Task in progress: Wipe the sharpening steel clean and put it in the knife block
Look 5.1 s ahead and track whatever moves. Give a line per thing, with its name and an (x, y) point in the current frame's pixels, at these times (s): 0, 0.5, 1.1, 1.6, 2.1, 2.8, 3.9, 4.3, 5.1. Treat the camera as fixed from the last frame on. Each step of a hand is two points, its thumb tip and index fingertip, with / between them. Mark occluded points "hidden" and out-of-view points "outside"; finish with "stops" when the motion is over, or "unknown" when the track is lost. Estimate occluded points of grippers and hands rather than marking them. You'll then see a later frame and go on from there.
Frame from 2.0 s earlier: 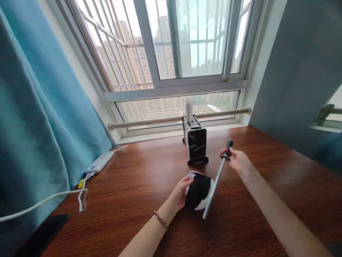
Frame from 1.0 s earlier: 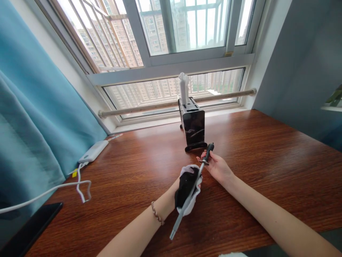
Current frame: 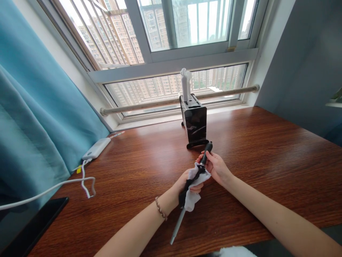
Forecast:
sharpening steel with black handle: (191, 188) (196, 186) (207, 174) (214, 170) (213, 167) (199, 180) (191, 193) (193, 193) (196, 194)
black and white cloth: (193, 187) (196, 188) (200, 196) (201, 202) (196, 199) (190, 195) (190, 195) (193, 195) (197, 198)
left hand: (200, 170)/(201, 177) (203, 168)/(206, 178) (211, 179)/(210, 184) (214, 183)/(214, 189) unknown
right hand: (207, 152)/(204, 153) (210, 148)/(208, 150) (220, 141)/(218, 143) (228, 138)/(228, 140) (231, 140)/(229, 141) (211, 147)/(208, 149) (206, 153)/(206, 156) stops

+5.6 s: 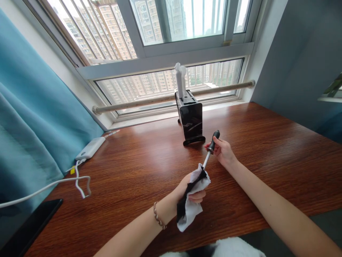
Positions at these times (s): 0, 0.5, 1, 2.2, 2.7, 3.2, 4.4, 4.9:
sharpening steel with black handle: (202, 171) (211, 160) (207, 158) (182, 182) (187, 185) (195, 176) (213, 163) (204, 163)
black and white cloth: (192, 196) (194, 198) (191, 194) (185, 186) (188, 189) (191, 192) (195, 198) (189, 192)
left hand: (200, 167)/(202, 185) (203, 173)/(205, 184) (191, 167)/(199, 182) (191, 168)/(190, 175) unknown
right hand: (214, 138)/(212, 142) (228, 132)/(226, 136) (224, 136)/(222, 138) (202, 148)/(198, 150) (204, 146)/(200, 149) (210, 141)/(207, 144) (227, 134)/(226, 137) (219, 136)/(216, 137)

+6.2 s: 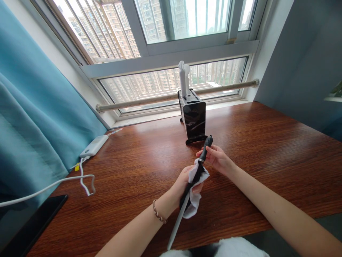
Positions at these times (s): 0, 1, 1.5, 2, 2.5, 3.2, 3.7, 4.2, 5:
sharpening steel with black handle: (192, 186) (196, 187) (197, 183) (203, 173) (210, 164) (214, 162) (209, 158) (200, 170) (195, 183)
black and white cloth: (193, 188) (197, 189) (196, 189) (197, 192) (198, 195) (197, 196) (191, 191) stops
left hand: (200, 164)/(203, 175) (205, 168)/(205, 174) (203, 166)/(206, 174) (205, 169)/(208, 177) (208, 173)/(211, 180) (209, 176)/(212, 182) (196, 167)/(202, 184) (195, 162)/(200, 185) (199, 166)/(204, 181)
right hand: (207, 148)/(204, 150) (208, 146)/(202, 146) (211, 142)/(205, 139) (216, 138)/(211, 137) (224, 134)/(224, 137) (232, 133)/(230, 135) (230, 134)/(225, 133) (217, 138)/(214, 139) (213, 144)/(205, 145)

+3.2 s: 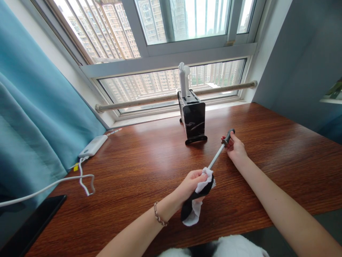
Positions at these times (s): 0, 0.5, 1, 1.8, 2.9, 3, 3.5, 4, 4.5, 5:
sharpening steel with black handle: (213, 162) (209, 158) (200, 170) (195, 182) (196, 188) (196, 188) (194, 189) (189, 184) (191, 186) (191, 186)
black and white cloth: (197, 195) (191, 189) (192, 189) (192, 190) (196, 190) (197, 190) (195, 190) (189, 186) stops
left hand: (208, 175)/(211, 181) (196, 166)/(202, 182) (195, 162)/(200, 184) (198, 165)/(203, 180) unknown
right hand: (231, 133)/(229, 135) (229, 134)/(224, 134) (216, 138)/(214, 139) (213, 144)/(204, 145) (209, 151)/(207, 152) (209, 151)/(208, 152) (205, 149)/(206, 151) (207, 149)/(204, 142) stops

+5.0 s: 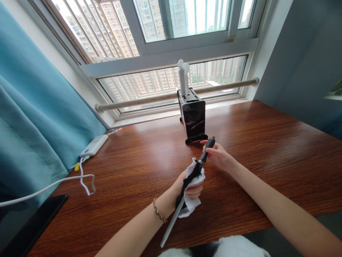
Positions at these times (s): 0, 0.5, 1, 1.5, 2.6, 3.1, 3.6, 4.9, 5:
sharpening steel with black handle: (191, 186) (190, 186) (189, 185) (191, 187) (191, 186) (190, 186) (191, 186) (189, 175) (192, 172)
black and white cloth: (190, 188) (190, 188) (189, 187) (191, 189) (191, 189) (190, 188) (191, 188) (192, 177) (195, 176)
left hand: (196, 164)/(193, 181) (194, 161)/(193, 181) (195, 163)/(193, 180) (196, 162)/(197, 181) (195, 166)/(196, 180) (194, 165)/(195, 181) (194, 163)/(194, 182) (190, 155)/(195, 167) (190, 150)/(197, 163)
right hand: (207, 149)/(203, 142) (210, 146)/(205, 137) (212, 145)/(204, 136) (211, 145)/(205, 139) (210, 145)/(206, 137) (211, 146)/(206, 136) (210, 145)/(206, 138) (223, 123)/(212, 124) (226, 112)/(212, 112)

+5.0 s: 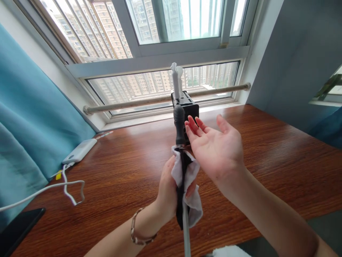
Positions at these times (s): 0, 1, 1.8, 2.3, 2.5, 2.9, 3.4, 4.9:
sharpening steel with black handle: (184, 182) hidden (187, 187) (184, 191) (183, 187) (186, 181) (189, 188) (193, 186)
black and white cloth: (186, 186) hidden (185, 202) (187, 192) (185, 185) (187, 182) (189, 189) (193, 186)
right hand: (218, 117)/(204, 118) (208, 121)/(193, 111) (233, 107)/(225, 103) (212, 122)/(208, 123) (207, 139)/(200, 143) (207, 143)/(206, 148) (205, 146)/(206, 151) (210, 143)/(202, 145)

